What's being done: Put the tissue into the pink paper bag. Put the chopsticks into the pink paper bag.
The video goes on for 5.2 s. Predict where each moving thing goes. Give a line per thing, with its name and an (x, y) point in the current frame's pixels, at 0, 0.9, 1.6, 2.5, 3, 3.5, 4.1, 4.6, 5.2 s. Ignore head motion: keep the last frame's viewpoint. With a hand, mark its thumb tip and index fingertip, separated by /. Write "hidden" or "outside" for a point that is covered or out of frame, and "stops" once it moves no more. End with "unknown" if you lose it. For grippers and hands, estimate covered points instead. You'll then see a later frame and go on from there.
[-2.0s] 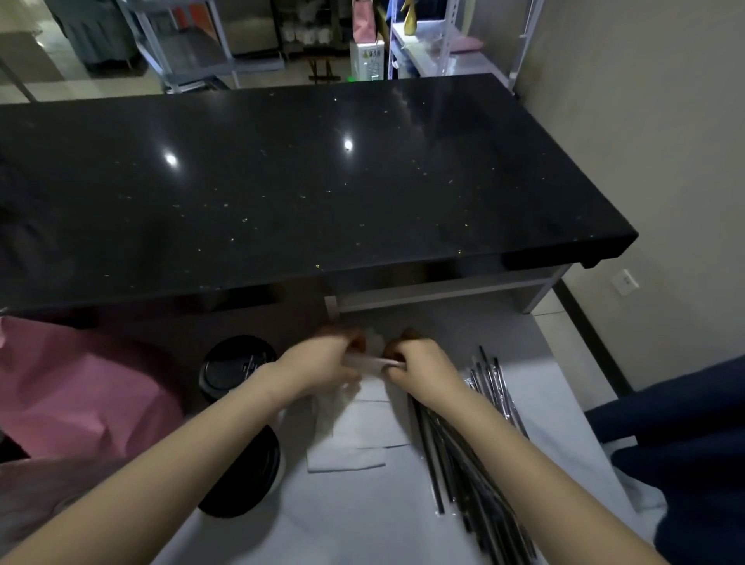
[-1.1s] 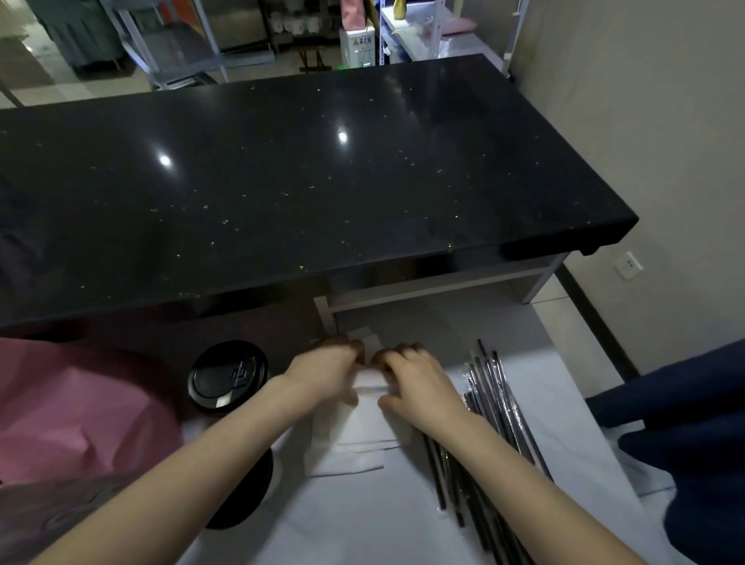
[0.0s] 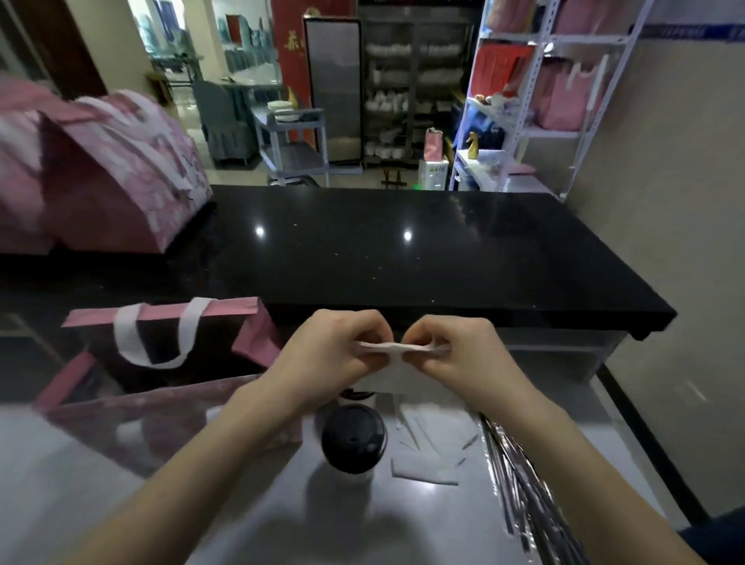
white folded tissue: (397, 365) (117, 413) hidden hidden hidden hidden hidden (101, 391) (101, 391)
wrapped black chopsticks: hidden hidden hidden (542, 486) (550, 482) (532, 463) (276, 368) (119, 370) hidden
pink bag with white handles: (169, 384) (266, 399) (263, 385) (225, 402) (225, 402) (225, 402) (225, 402) (287, 392) (301, 388)
left hand: (390, 359)/(391, 350) (87, 453)/(102, 313) (171, 382)/(180, 348) (524, 470)/(538, 449) (530, 470)/(530, 457) (516, 457)/(528, 439) (260, 373)/(264, 358) (70, 401)/(79, 326) (61, 416)/(85, 326)
right hand: (404, 358)/(401, 349) (151, 397)/(144, 392) (271, 380)/(269, 367) (549, 507)/(557, 487) (575, 497)/(571, 491) (554, 482)/(543, 466) (296, 380)/(290, 360) (148, 365)/(132, 357) (187, 361)/(172, 323)

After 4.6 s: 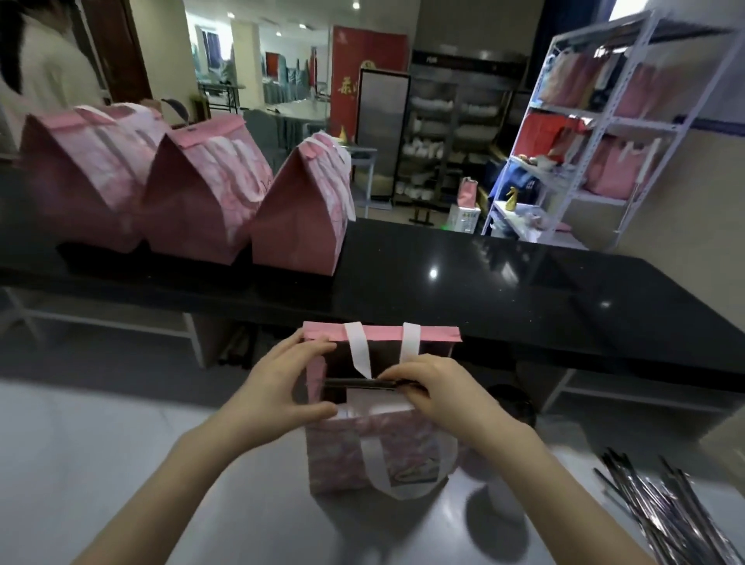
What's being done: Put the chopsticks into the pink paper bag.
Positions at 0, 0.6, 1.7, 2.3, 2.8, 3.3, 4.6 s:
pink bag with white handles: (380, 419) (394, 416) (380, 421) (376, 427) (375, 429) (375, 428) (374, 435)
left hand: (337, 407)/(337, 340) (349, 421)/(347, 340) (347, 373)/(344, 336) (345, 374)/(351, 356) (339, 403)/(347, 365) (327, 393)/(336, 383) (398, 387)/(387, 370)
right hand: (400, 382)/(378, 372) (417, 382)/(405, 346) (449, 339)/(442, 346) (456, 419)/(439, 367) (447, 398)/(462, 376) (472, 399)/(467, 385) (398, 384)/(393, 368)

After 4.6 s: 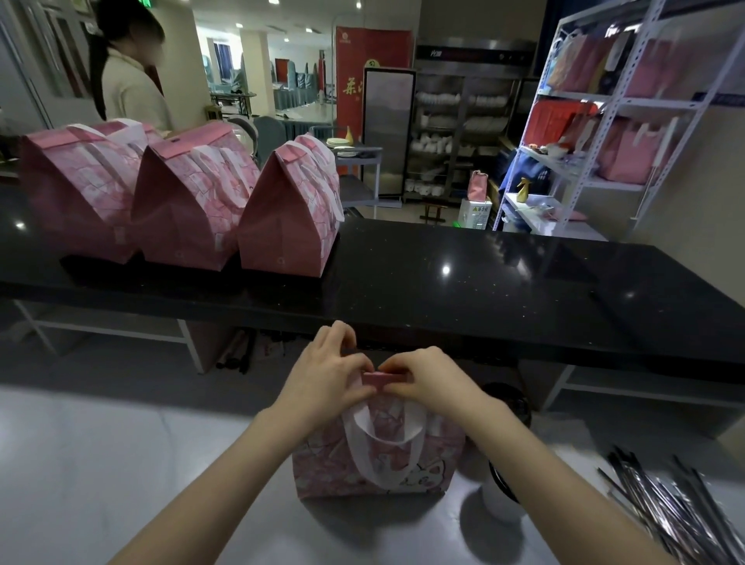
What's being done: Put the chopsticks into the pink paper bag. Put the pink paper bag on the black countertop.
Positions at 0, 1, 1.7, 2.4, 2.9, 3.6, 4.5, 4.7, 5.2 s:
pink bag with white handles: (377, 436) (372, 438) (352, 435) (301, 524) outside outside outside outside (12, 189)
left hand: (378, 388)/(369, 371) (308, 393)/(310, 386) (280, 446)/(297, 433) outside/(244, 559) outside outside outside outside outside
right hand: (378, 385)/(375, 368) (443, 384)/(434, 382) (389, 503)/(389, 479) outside outside outside outside outside outside/(7, 186)

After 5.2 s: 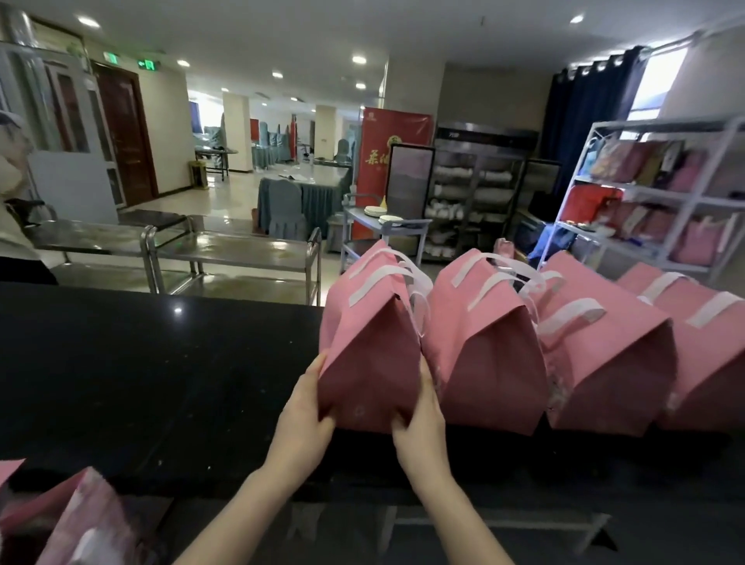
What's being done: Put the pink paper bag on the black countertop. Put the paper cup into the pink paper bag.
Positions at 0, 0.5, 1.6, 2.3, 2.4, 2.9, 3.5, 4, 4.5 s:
pink bag with white handles: (64, 522) (64, 522) outside outside outside outside outside outside outside
left hand: (331, 416)/(329, 350) (268, 481)/(262, 422) outside outside outside outside outside outside outside
right hand: (396, 419)/(417, 352) (360, 450)/(365, 407) outside outside outside outside outside outside outside

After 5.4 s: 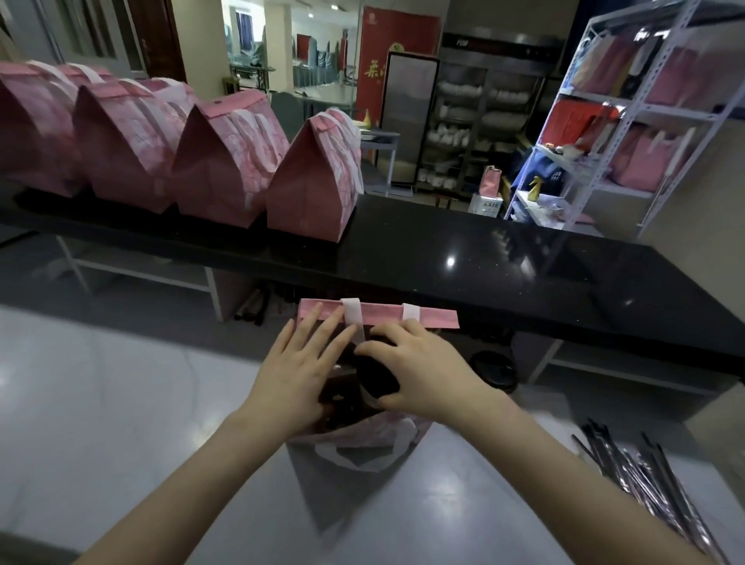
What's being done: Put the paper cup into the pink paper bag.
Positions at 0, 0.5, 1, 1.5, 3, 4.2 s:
pink bag with white handles: (367, 390) (357, 398) (347, 397) (342, 383) (392, 394) (383, 399)
white paper cup with black lid: (376, 373) (348, 389) (331, 398) (325, 394) hidden (385, 406)
white paper cup with black lid: (492, 373) (492, 373) (492, 373) (492, 373) (487, 382) (478, 302)
left hand: (331, 392)/(349, 322) (320, 430)/(337, 332) (314, 420)/(321, 326) (318, 408)/(314, 320) (435, 405)/(426, 338) (415, 389)/(400, 329)
right hand: (374, 393)/(353, 340) (345, 405)/(335, 354) (327, 412)/(319, 364) (323, 409)/(314, 363) (496, 392)/(499, 356) (498, 317)/(485, 250)

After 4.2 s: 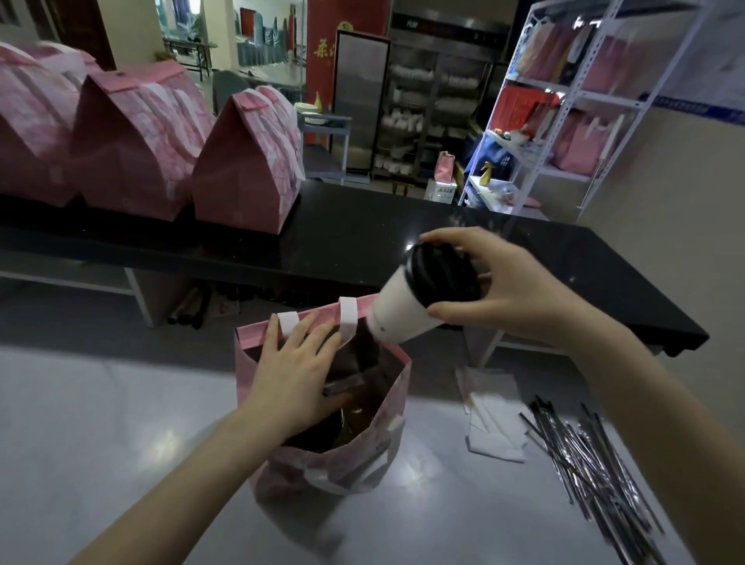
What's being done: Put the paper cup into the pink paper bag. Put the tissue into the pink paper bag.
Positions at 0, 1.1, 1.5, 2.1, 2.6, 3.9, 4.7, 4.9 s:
pink bag with white handles: (326, 402) (325, 402) (336, 407) (337, 413) (336, 409) (317, 387) (285, 392) (285, 392)
white paper cup with black lid: (421, 292) (358, 373) (365, 386) (354, 394) (340, 396) hidden hidden hidden
left hand: (360, 388)/(344, 325) (337, 420)/(321, 324) (349, 458)/(330, 340) (337, 454)/(322, 350) (333, 444)/(321, 333) (271, 363)/(281, 303) (506, 410)/(508, 401) (500, 407)/(495, 395)
right hand: (434, 311)/(420, 239) (367, 391)/(332, 340) (370, 405)/(347, 349) (358, 418)/(341, 365) (340, 415)/(335, 365) (373, 368)/(373, 358) (519, 431)/(516, 417) (512, 427)/(512, 411)

